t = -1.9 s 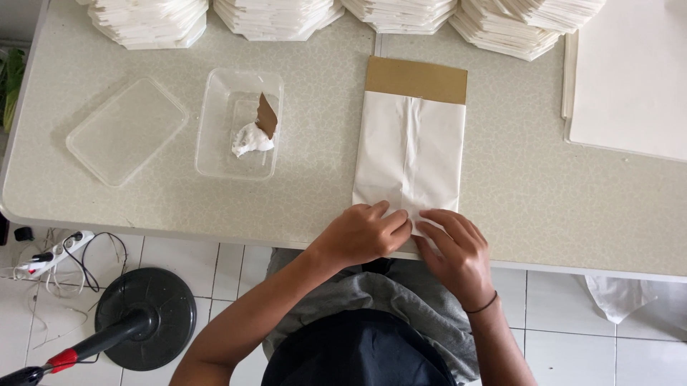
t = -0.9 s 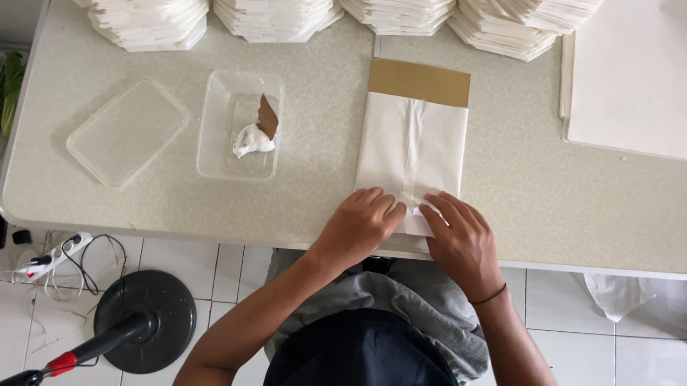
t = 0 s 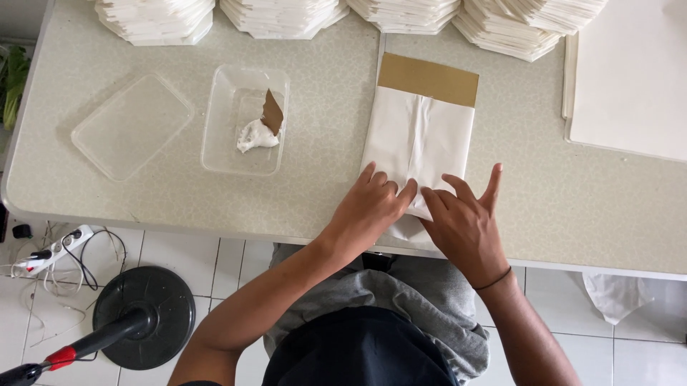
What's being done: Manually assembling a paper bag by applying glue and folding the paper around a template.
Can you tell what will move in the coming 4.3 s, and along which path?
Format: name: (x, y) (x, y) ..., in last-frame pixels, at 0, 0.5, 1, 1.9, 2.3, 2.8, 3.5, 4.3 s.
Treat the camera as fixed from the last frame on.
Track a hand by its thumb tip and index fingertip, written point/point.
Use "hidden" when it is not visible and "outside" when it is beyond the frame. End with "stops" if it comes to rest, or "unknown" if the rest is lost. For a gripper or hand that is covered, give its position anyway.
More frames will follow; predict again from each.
white paper bag wrapped around a brown cardboard template: (420, 143) (419, 141) (418, 142) (415, 144) (418, 139) (412, 135) (406, 120) (403, 115)
left hand: (379, 206)/(409, 187) (382, 202)/(412, 191) (388, 198)/(414, 187) (398, 196)/(442, 170) (391, 184)/(408, 163) (406, 173)/(405, 161) (422, 122)/(414, 101) (382, 123)/(401, 99)
right hand: (421, 214)/(423, 193) (425, 215)/(424, 195) (428, 213)/(425, 194) (435, 205)/(441, 189) (433, 185)/(436, 176) (413, 228)/(394, 191) (382, 206)/(400, 164) (381, 185)/(402, 138)

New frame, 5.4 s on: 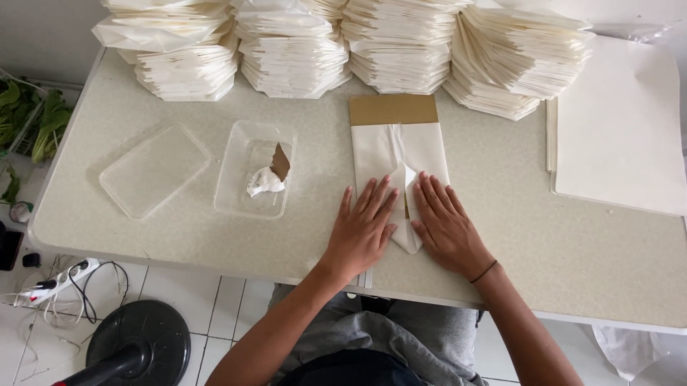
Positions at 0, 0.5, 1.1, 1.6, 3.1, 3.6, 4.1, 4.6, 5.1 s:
left hand: (395, 224)/(398, 191) (400, 220)/(402, 186) (395, 211)/(399, 176) (394, 211)/(399, 175) (397, 207)/(398, 175) stops
right hand: (411, 222)/(413, 185) (404, 218)/(409, 184) (404, 174)/(404, 166) (404, 166)/(403, 154) (402, 173)/(397, 166) (409, 169)/(393, 166) (396, 164)/(391, 153) (406, 172)/(405, 162) (401, 166)/(404, 160)

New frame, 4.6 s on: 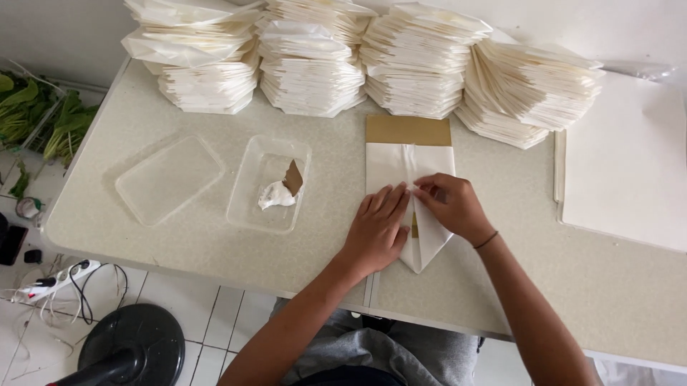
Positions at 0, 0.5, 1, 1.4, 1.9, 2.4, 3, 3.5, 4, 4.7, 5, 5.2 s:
white paper bag wrapped around a brown cardboard template: (410, 183) (411, 184) (412, 185) (412, 185) (412, 184) (411, 183) (414, 185) (414, 186) (414, 186) (414, 186) (415, 201) (416, 210)
left hand: (406, 228)/(409, 194) (408, 229)/(411, 193) (398, 219)/(408, 195) (403, 223)/(407, 194) (399, 249)/(417, 243) (404, 253)/(416, 238) (396, 252)/(397, 243) (408, 252)/(413, 232) (403, 246)/(410, 212) (396, 234)/(404, 203) (392, 252)/(403, 219) (395, 258)/(403, 227)
right hand: (416, 194)/(415, 183) (411, 187)/(414, 182) (413, 181)/(417, 185) (417, 188)/(421, 183) (430, 254)/(414, 247) (421, 247)/(415, 240) (420, 232)/(420, 202) (416, 230)/(419, 197) (393, 242)/(411, 200) (436, 249)/(439, 217) (438, 245)/(440, 231) (427, 257)/(439, 243)

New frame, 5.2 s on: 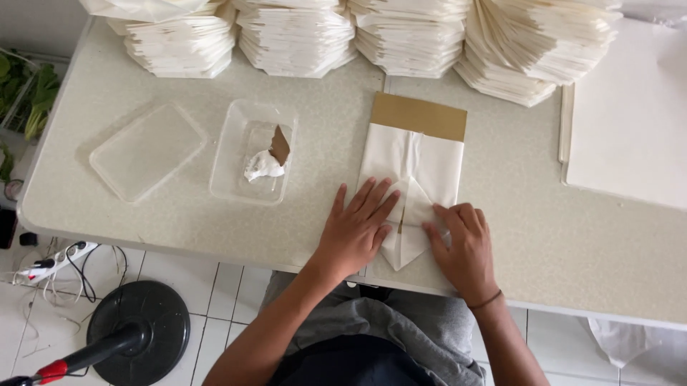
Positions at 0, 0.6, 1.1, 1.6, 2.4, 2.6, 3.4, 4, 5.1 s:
left hand: (389, 226)/(398, 193) (396, 218)/(389, 183) (385, 230)/(393, 223) (396, 208)/(398, 177) (387, 214)/(396, 207) (370, 234)/(402, 235) (394, 245)/(389, 247) (399, 248)/(384, 232) (359, 222)/(372, 207)
right hand: (423, 223)/(435, 209) (411, 221)/(435, 201) (428, 235)/(426, 230) (420, 216)/(427, 198) (411, 187)/(415, 184) (413, 182)/(420, 179) (419, 214)/(410, 199) (418, 241)/(410, 233) (394, 224)/(399, 228)

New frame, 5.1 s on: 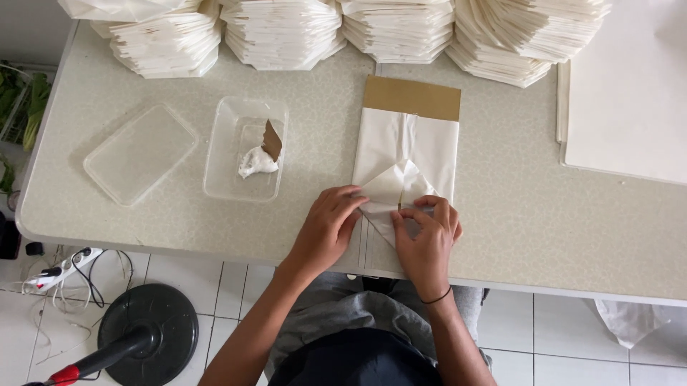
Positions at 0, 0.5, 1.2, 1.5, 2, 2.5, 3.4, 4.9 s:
white paper bag wrapped around a brown cardboard template: (406, 161) (407, 158) (406, 158) (406, 158) (405, 152) (402, 146) (404, 146) (408, 146)
left hand: (357, 214)/(369, 199) (388, 214)/(383, 202) (391, 235)/(400, 204) (393, 237)/(406, 204) (394, 222)/(387, 220) (395, 208)/(391, 206) (394, 204)/(387, 203) (393, 201)/(402, 190)
right hand: (392, 215)/(398, 219) (394, 215)/(400, 221) (394, 258)/(395, 221) (400, 252)/(395, 223) (412, 214)/(408, 218) (409, 198)/(409, 204) (413, 213)/(418, 206) (410, 186)/(411, 168)

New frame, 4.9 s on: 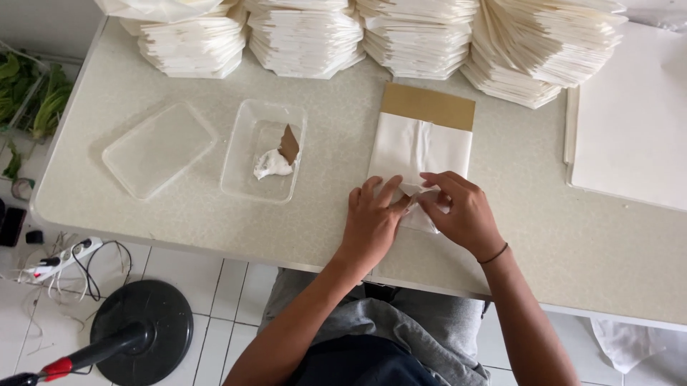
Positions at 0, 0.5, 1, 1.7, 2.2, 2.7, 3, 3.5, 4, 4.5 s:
left hand: (403, 211)/(412, 202) (405, 211)/(411, 197) (406, 206)/(405, 205) (407, 208)/(406, 200) (402, 211)/(409, 201) (404, 213)/(402, 193) (402, 212)/(402, 195) (406, 219)/(413, 194) (388, 212)/(394, 186) (403, 213)/(408, 189)
right hand: (420, 198)/(422, 181) (417, 179)/(421, 176) (424, 199)/(415, 194) (418, 232)/(416, 206) (405, 230)/(410, 197) (412, 234)/(417, 198) (411, 232)/(430, 197) (400, 234)/(414, 194) (424, 227)/(439, 197) (423, 222)/(442, 199)

